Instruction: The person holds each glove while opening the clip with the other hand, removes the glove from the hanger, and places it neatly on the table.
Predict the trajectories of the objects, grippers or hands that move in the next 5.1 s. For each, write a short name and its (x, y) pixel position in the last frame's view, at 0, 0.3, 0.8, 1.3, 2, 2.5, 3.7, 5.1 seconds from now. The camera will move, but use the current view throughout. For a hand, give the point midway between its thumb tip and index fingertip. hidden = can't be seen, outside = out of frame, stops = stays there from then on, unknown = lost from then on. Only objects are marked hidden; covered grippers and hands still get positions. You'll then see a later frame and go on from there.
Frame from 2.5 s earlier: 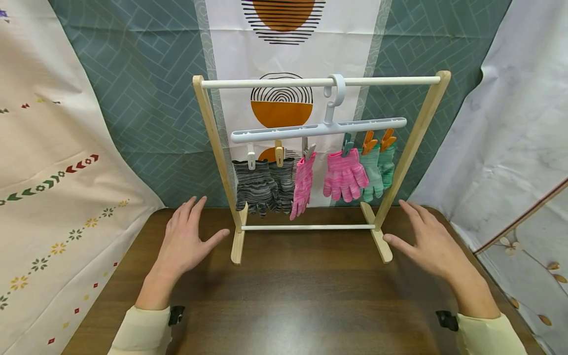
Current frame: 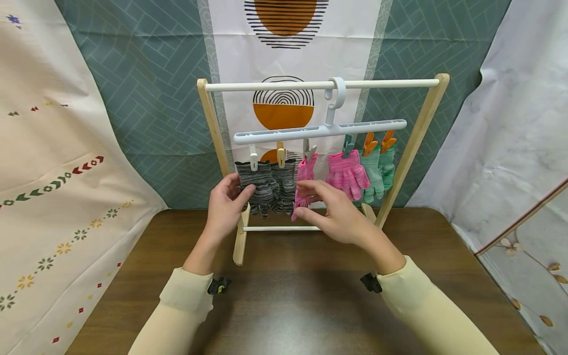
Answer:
gray striped glove: (257, 187) (258, 190) (258, 195) (259, 198) (259, 201) (259, 204) (250, 209) (212, 212)
left hand: (247, 181) (249, 185) (249, 186) (251, 188) (252, 191) (250, 191) (238, 196) (198, 200)
right hand: (294, 198) (285, 192) (270, 177) (255, 164) (251, 161) (252, 163) (252, 162) (247, 159)

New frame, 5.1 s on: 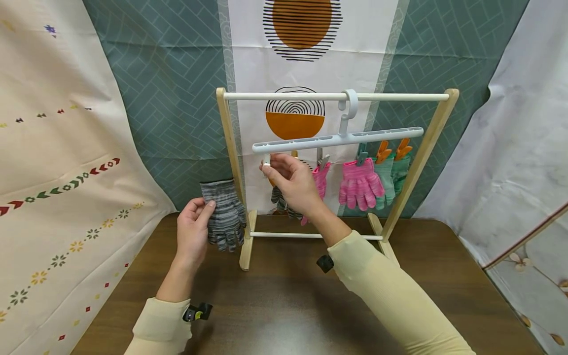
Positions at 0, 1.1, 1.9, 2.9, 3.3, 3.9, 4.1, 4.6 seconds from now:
gray striped glove: (224, 215) (205, 212) (196, 216) (185, 232) (183, 237) (183, 244) (183, 246) (182, 250)
left hand: (210, 203) (195, 201) (182, 203) (175, 216) (172, 222) (173, 230) stops
right hand: (261, 164) (262, 165) (270, 173) (281, 190) (289, 194) (300, 199) (303, 200) (309, 198)

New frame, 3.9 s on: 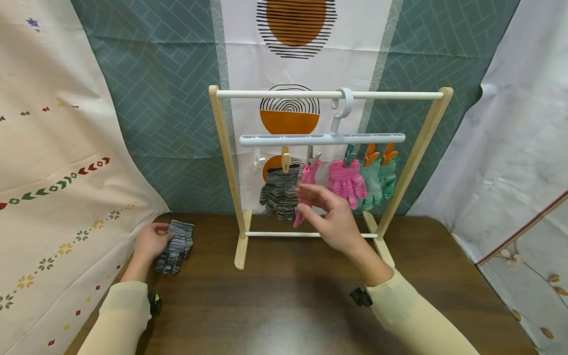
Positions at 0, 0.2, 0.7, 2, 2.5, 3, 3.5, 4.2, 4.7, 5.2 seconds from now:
gray striped glove: (280, 192) (280, 192) (280, 192) (280, 192) (280, 192) (280, 192) (280, 192) (288, 200) (289, 209) (293, 214)
left hand: (166, 231) (164, 232) (162, 233) (195, 203) (224, 201) (248, 197) (266, 184) (275, 186) stops
right hand: (296, 198) (299, 199) (305, 197) (316, 183) (306, 175) (296, 168) (290, 163) (286, 160) (284, 157) (282, 156)

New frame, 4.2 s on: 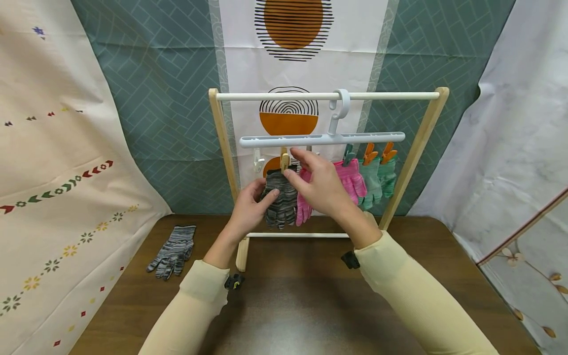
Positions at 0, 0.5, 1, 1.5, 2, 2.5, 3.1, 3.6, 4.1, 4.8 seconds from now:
gray striped glove: (281, 198) (281, 205) (283, 209) (284, 212) (283, 209) (281, 208) (281, 209) (281, 210) (277, 214) (263, 220)
left hand: (275, 187) (276, 189) (277, 190) (279, 192) (274, 195) (271, 194) (273, 195) (272, 196) (268, 201) (252, 207)

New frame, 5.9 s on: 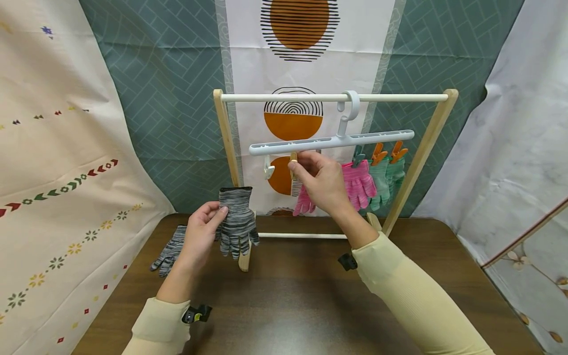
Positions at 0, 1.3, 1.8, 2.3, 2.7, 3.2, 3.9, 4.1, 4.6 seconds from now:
gray striped glove: (237, 221) (217, 230) (218, 236) (217, 243) (216, 246) stops
left hand: (222, 208) (209, 214) (210, 222) (208, 227) (206, 229) (205, 229) (205, 229) (205, 228) (199, 223)
right hand: (288, 161) (289, 161) (290, 162) (291, 162) (291, 163) (293, 165) (302, 168) (306, 170) (318, 173)

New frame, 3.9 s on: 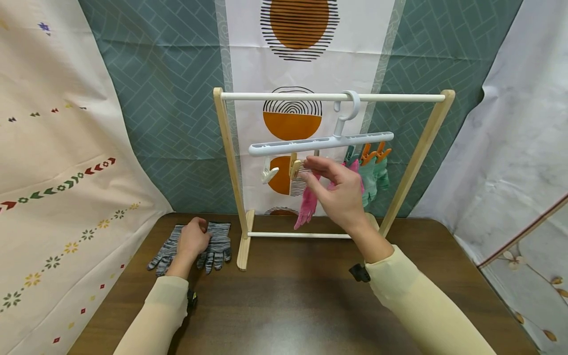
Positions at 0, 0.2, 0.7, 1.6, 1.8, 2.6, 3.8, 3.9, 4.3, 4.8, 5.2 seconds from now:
left hand: (203, 228) (203, 227) (198, 222) (207, 212) (216, 209) (277, 204) (306, 197) (304, 198) (303, 198) (298, 196) (294, 193)
right hand: (301, 168) (305, 170) (317, 173) (337, 182) (339, 183) (336, 178) (325, 164) (323, 163) (317, 159) (311, 159) (306, 157)

